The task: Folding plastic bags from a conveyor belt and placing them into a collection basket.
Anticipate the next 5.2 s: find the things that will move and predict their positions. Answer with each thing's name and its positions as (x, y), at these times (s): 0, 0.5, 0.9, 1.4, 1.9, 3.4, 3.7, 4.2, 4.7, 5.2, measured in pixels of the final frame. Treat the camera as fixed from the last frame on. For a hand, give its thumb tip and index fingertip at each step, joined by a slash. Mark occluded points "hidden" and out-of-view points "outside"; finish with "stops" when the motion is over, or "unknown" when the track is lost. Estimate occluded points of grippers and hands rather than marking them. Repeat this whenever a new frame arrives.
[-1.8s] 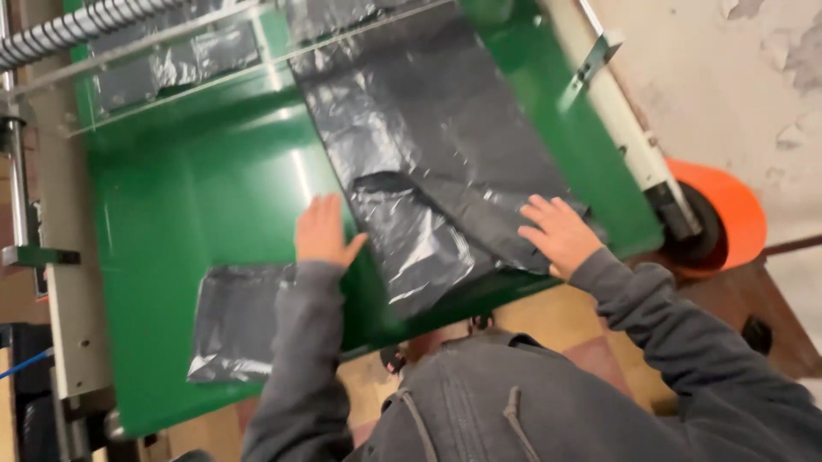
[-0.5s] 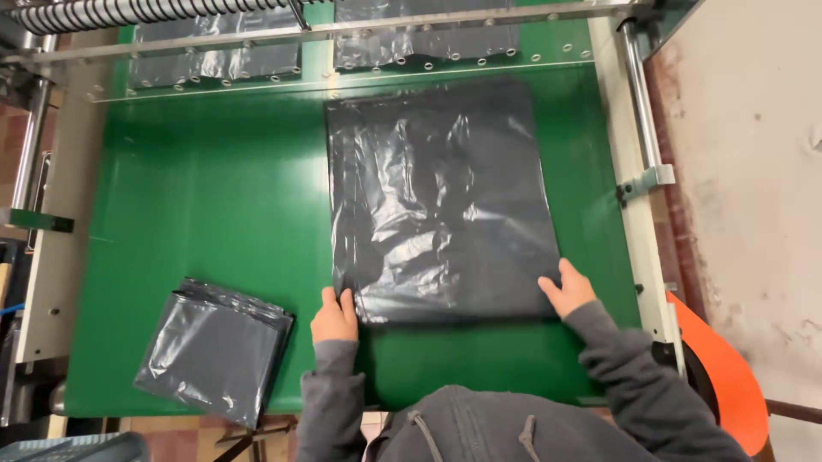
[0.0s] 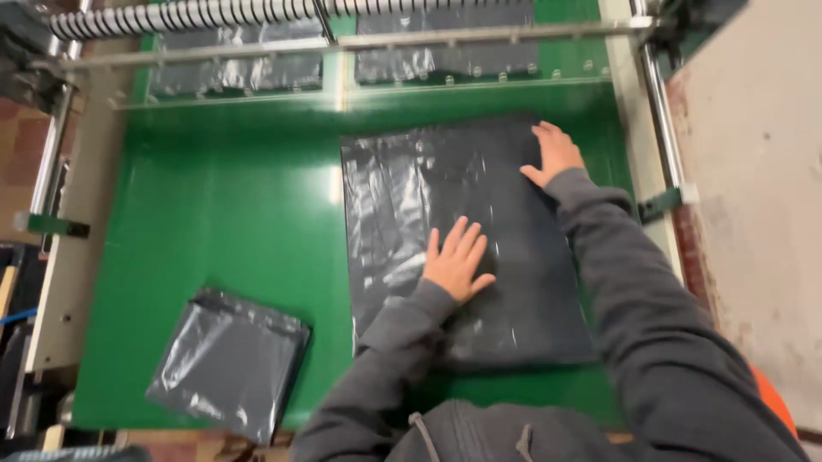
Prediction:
black plastic bag: (231, 364) (231, 364) (231, 364) (231, 364) (231, 364) hidden (358, 375) outside outside outside
black plastic bag: (462, 244) (477, 273) (480, 298) (490, 312) (520, 335) (365, 359) (381, 329) (310, 406) outside outside
left hand: (491, 276)/(477, 238) (396, 228)/(420, 223) (357, 245)/(388, 251) (479, 289)/(461, 256) (458, 432)/(454, 419) (274, 385)/(265, 384) (295, 336)/(292, 336) (234, 425)/(219, 418) outside outside
right hand: (523, 172)/(534, 129) (509, 186)/(513, 172) (586, 344)/(565, 332) (445, 278)/(453, 247) (483, 440)/(483, 378) (424, 371)/(428, 356) (426, 342)/(435, 325) (337, 378)/(318, 339) outside outside

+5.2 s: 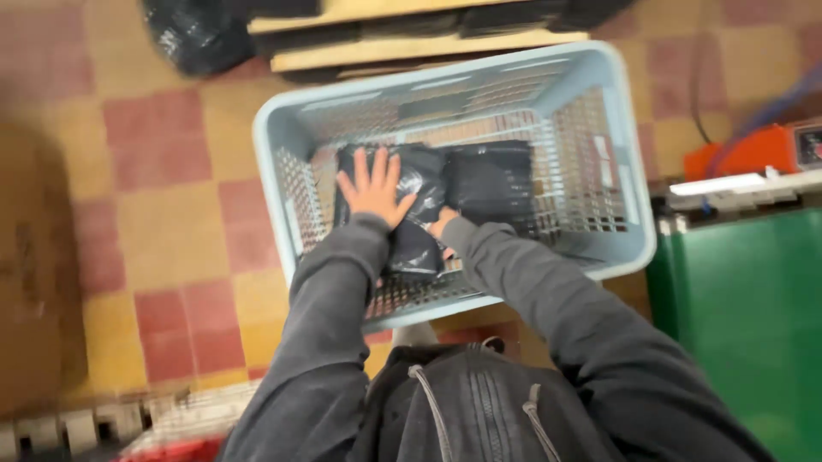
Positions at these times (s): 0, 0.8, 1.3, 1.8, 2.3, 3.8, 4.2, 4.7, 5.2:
black plastic bag: (401, 209) (542, 220) hidden hidden hidden hidden hidden hidden hidden
black plastic bag: hidden (813, 307) outside outside outside (804, 391) (755, 411) (732, 418) (752, 399)
left hand: (414, 197)/(397, 162) (639, 308)/(639, 316) (736, 421)/(734, 418) outside (753, 325)/(738, 318) (819, 396)/outside (812, 259)/(788, 287) (764, 415)/(801, 397) (673, 364)/(679, 355)
right hand: (423, 236)/(435, 223) outside outside outside/(794, 449) outside outside outside (782, 423)/outside (679, 399)/(743, 396)

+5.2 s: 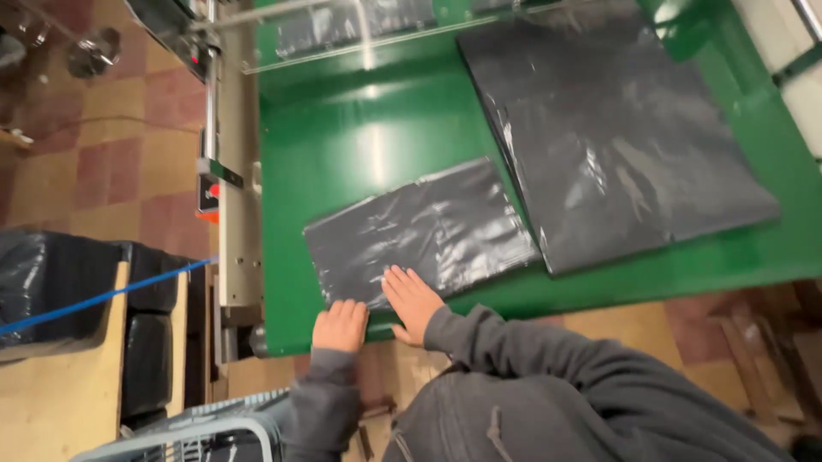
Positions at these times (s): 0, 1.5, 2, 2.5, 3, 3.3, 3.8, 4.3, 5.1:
black plastic bag: (417, 235) (391, 278) stops
black plastic bag: (610, 135) (661, 184) (656, 163) (616, 125) (644, 158) (635, 141) (686, 182) (688, 217) (697, 225)
left hand: (372, 319)/(365, 311) (559, 327)/(540, 311) (557, 139)/(534, 115) (636, 140)/(610, 106) (517, 128)/(547, 134) (476, 128)/(496, 135) (609, 267)/(599, 262) (599, 189)/(583, 209) (647, 263)/(630, 246)
right hand: (397, 328)/(384, 282) (760, 290)/(760, 275) (706, 87)/(711, 77) (657, 40)/(666, 16) (688, 97)/(676, 82) (737, 169)/(725, 161) (701, 247)/(685, 208) (732, 252)/(713, 248) (703, 226)/(707, 199)

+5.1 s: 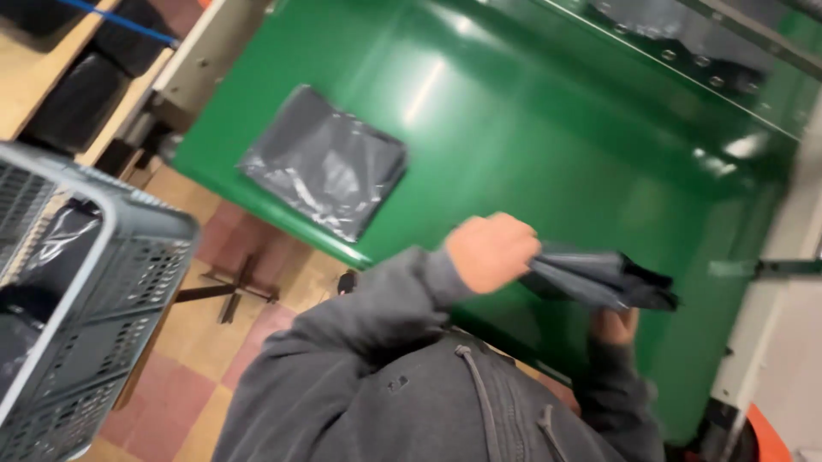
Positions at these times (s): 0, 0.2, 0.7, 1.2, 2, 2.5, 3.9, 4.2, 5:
black plastic bag: (324, 163) (324, 163) (392, 183) (153, 255) outside hidden hidden hidden hidden
black plastic bag: (593, 278) (438, 176) (381, 171) (80, 269) outside outside hidden hidden hidden
black plastic bag: hidden hidden hidden hidden hidden (229, 78) (338, 170) (363, 130) (360, 154)
black plastic bag: hidden hidden hidden hidden hidden (354, 201) (536, 270) (535, 255) (535, 255)
left hand: (531, 259)/(530, 242) (378, 154)/(363, 133) (343, 138)/(320, 130) (17, 253)/outside outside outside (314, 162)/(300, 150) (338, 99)/(340, 62) (279, 95)/(267, 94)
right hand: (598, 303)/(618, 285) (488, 225)/(501, 222) (429, 191)/(447, 176) (218, 220)/(208, 200) (24, 341)/(37, 319) (179, 350)/(182, 354) (545, 291)/(517, 265) (400, 230)/(405, 229) (437, 155)/(463, 153)

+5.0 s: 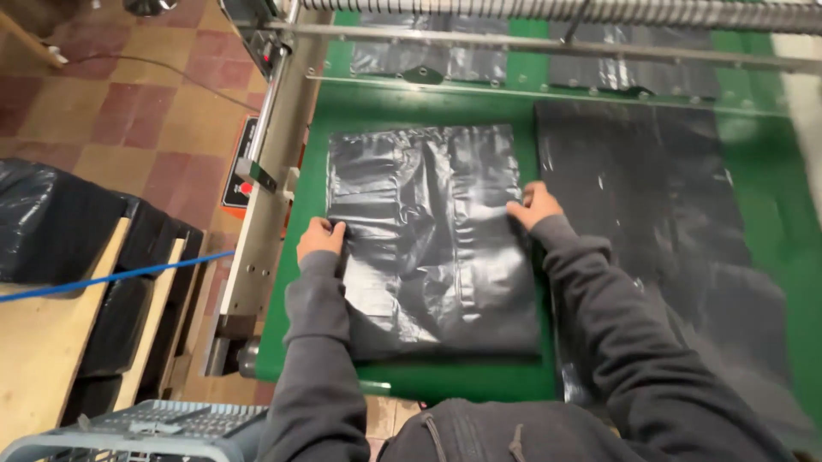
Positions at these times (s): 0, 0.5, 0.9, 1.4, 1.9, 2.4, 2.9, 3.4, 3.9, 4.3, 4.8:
black plastic bag: (430, 241) (433, 232) (415, 250) (413, 276) (437, 298) (460, 297) (473, 297) stops
black plastic bag: (661, 250) (661, 250) (661, 250) (661, 250) (661, 250) (633, 240) (631, 263) (631, 285) (600, 232) (607, 248) (623, 258)
left hand: (342, 228)/(329, 232) (356, 216)/(344, 208) (305, 191)/(319, 216) (354, 351)/(353, 334) (352, 273)/(386, 305) (481, 345)/(458, 329) (563, 390)/(552, 382) (611, 277)/(588, 254) (603, 254)/(583, 227) (683, 262)/(672, 221) (530, 175)/(553, 196)
right hand: (504, 206)/(523, 191) (490, 150)/(497, 136) (512, 282)/(495, 267) (425, 352)/(409, 308) (470, 344)/(468, 336) (798, 384)/outside (804, 408)/(814, 372) (779, 254)/(781, 243) (690, 142)/(704, 134) (682, 160)/(696, 139) (775, 291)/(765, 285)

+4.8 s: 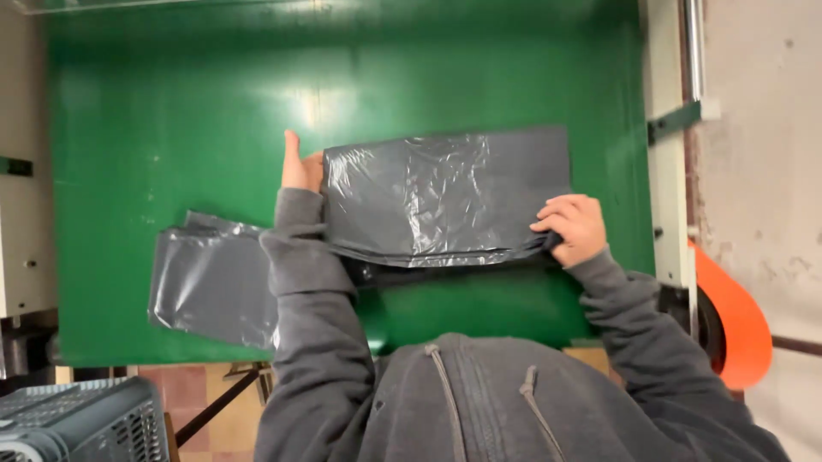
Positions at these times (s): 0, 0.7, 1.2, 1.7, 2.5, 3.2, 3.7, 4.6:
black plastic bag: (216, 282) (216, 282) (216, 282) (216, 282) (298, 285) (344, 266) outside outside
black plastic bag: (443, 203) (513, 251) (518, 238) (447, 265) (362, 244) (346, 252) (154, 454) outside
left hand: (290, 134)/(339, 150) (494, 305)/(494, 299) (464, 223)/(441, 220) (332, 346)/(326, 328) (237, 263)/(235, 249) (271, 253)/(250, 252) outside outside
right hand: (546, 233)/(534, 229) (515, 333)/(502, 320) (556, 279)/(558, 268) (501, 257)/(502, 225) (357, 263)/(356, 227) (380, 271)/(391, 246) (183, 441)/(160, 429) outside

